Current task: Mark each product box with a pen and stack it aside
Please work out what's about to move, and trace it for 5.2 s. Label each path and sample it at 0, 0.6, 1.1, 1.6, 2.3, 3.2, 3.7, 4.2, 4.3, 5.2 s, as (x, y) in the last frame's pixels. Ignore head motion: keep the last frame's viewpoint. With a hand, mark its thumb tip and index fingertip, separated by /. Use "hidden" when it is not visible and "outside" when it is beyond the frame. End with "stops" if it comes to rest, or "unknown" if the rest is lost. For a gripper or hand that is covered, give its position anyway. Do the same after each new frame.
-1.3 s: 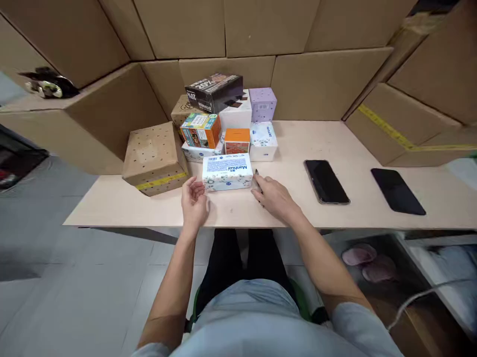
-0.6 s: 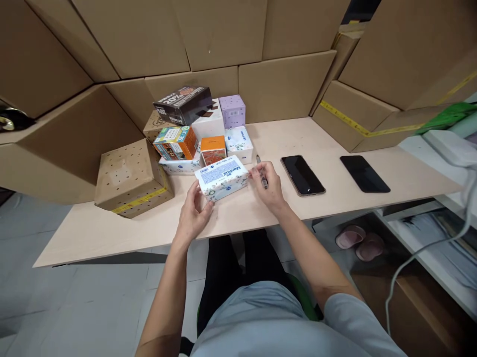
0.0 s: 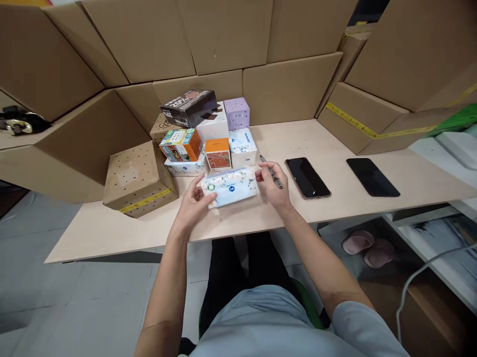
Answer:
black and clear pen: (271, 173) (267, 176) (275, 174) (295, 162) (262, 161) (278, 170) (270, 183) stops
smartphone with banknotes in clear case: (307, 178) (307, 178) (307, 178) (307, 178) (307, 178) (307, 178) (307, 178) (300, 172) (299, 170) (240, 221)
left hand: (215, 192)/(206, 174) (222, 202)/(205, 177) (201, 188)/(200, 179) (230, 201)/(233, 188) (239, 201)/(239, 186) stops
right hand: (262, 167)/(257, 167) (257, 169)/(254, 171) (267, 163)/(263, 163) (282, 154)/(281, 160) (244, 163)/(244, 174) (277, 168)/(269, 160) (292, 173)/(310, 165) (293, 180)/(314, 168) (293, 180)/(313, 167) (255, 208)/(228, 213)

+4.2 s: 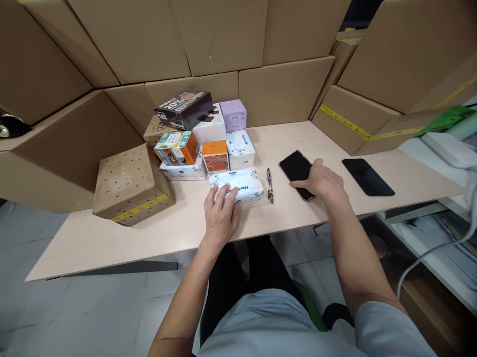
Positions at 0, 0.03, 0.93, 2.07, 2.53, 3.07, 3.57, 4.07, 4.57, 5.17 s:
white and blue tissue pack: (237, 185) (237, 185) (237, 185) (237, 185) (237, 185) (237, 185) (237, 185) (235, 187) (330, 140) (334, 141)
smartphone with banknotes in clear case: (300, 174) (300, 172) (246, 229) (238, 222) (312, 199) (326, 191) (334, 200) stops
right hand: (291, 182)/(312, 169) (292, 182)/(311, 168) (257, 213)/(230, 219) (247, 206)/(221, 209) (330, 187)/(299, 183) (318, 193)/(329, 182) (306, 189)/(321, 178) (251, 200)/(237, 172) (322, 141)/(348, 129) (220, 164)/(214, 143)

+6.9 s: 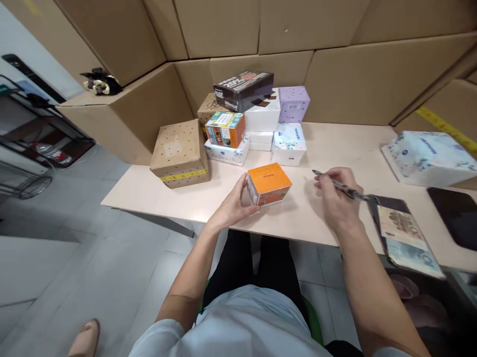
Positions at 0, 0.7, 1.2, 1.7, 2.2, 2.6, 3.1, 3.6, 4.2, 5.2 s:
black and clear pen: (341, 185) (298, 189) (287, 189) (289, 190) (291, 195) (291, 196) (319, 192) (334, 167) (329, 168) (291, 166)
small orange box: (268, 185) (267, 188) (264, 191) (260, 192) (257, 190) (255, 190) (254, 187) (266, 189) (263, 188) (258, 191)
right hand: (320, 176)/(320, 173) (275, 203)/(284, 171) (268, 207)/(277, 174) (271, 207)/(279, 174) (272, 205)/(275, 180) (271, 199)/(275, 185) (309, 176)/(295, 175) (295, 163)/(297, 160) (295, 162)/(298, 165) (267, 175)/(268, 183)

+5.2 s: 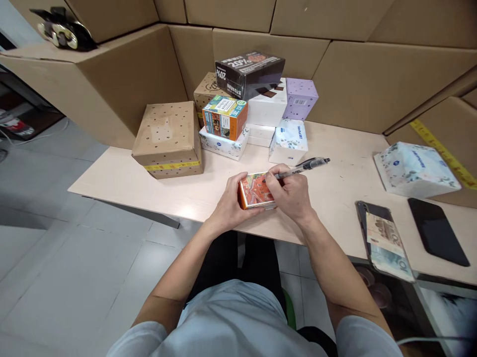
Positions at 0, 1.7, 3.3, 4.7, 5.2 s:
black and clear pen: (298, 169) (291, 187) stops
smartphone with banknotes in clear case: (384, 240) (371, 224) (291, 225) (356, 221) (356, 221)
small orange box: (257, 191) (262, 189) (252, 188) (380, 162) (373, 158)
left hand: (263, 212)/(247, 174) (262, 206)/(247, 169) (258, 205)/(245, 169) (263, 199)/(255, 172) (258, 199)/(254, 178)
right hand: (269, 174)/(269, 183) (356, 219)/(382, 213) (311, 213)/(272, 203) (366, 176)/(407, 154) (357, 149)/(387, 140)

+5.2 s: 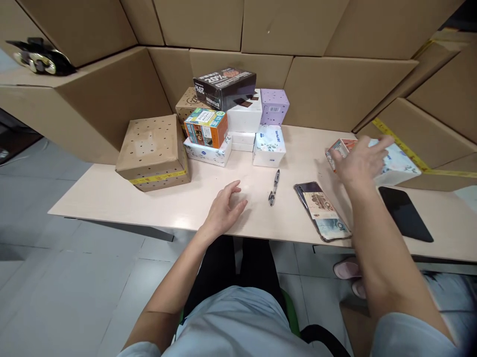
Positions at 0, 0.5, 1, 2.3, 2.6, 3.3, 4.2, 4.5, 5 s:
black and clear pen: (274, 187) (274, 187) hidden (299, 166) (287, 170) (295, 172) (327, 169) (303, 162) (271, 162)
small orange box: (341, 155) (351, 157) stops
white and blue tissue pack: (269, 145) (270, 143) (242, 188) (242, 189) (238, 179) (240, 180) (248, 184) stops
left hand: (244, 202)/(239, 182) (242, 201)/(240, 186) (226, 200)/(204, 167) (221, 190)/(210, 169) unknown
right hand: (328, 148)/(351, 138) (261, 148)/(272, 137) (260, 169)/(254, 176) (289, 171)/(285, 167) (275, 170)/(273, 172) (277, 168)/(272, 169) (316, 151)/(302, 156) (271, 156)/(270, 159) (247, 168)/(249, 177)

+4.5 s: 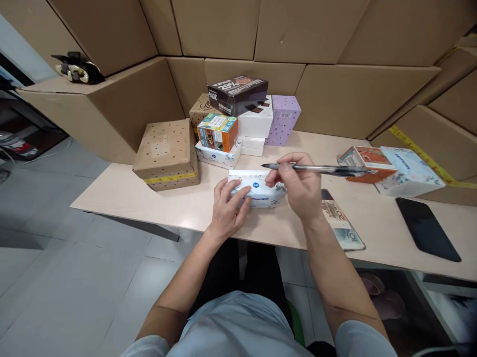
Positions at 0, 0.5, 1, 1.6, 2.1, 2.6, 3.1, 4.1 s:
black and clear pen: (317, 169) (282, 167) (279, 165) (284, 193) (283, 198) stops
smartphone with banknotes in clear case: (339, 220) (339, 220) (339, 220) (339, 220) (326, 215) (324, 211) (340, 235) (259, 229)
white and blue tissue pack: (256, 188) (253, 188) (253, 189) (257, 188) (257, 189) (256, 189) (257, 190) (257, 175)
left hand: (248, 199)/(253, 189) (246, 198)/(250, 190) (245, 197)/(248, 190) (245, 197)/(246, 191) (244, 198)/(239, 186) stops
right hand: (282, 161)/(280, 164) (257, 172)/(259, 181) (256, 172)/(258, 180) (291, 193)/(281, 185) (314, 219)/(342, 207) (317, 214)/(338, 203) (364, 233)/(321, 204) (278, 210)/(243, 201)

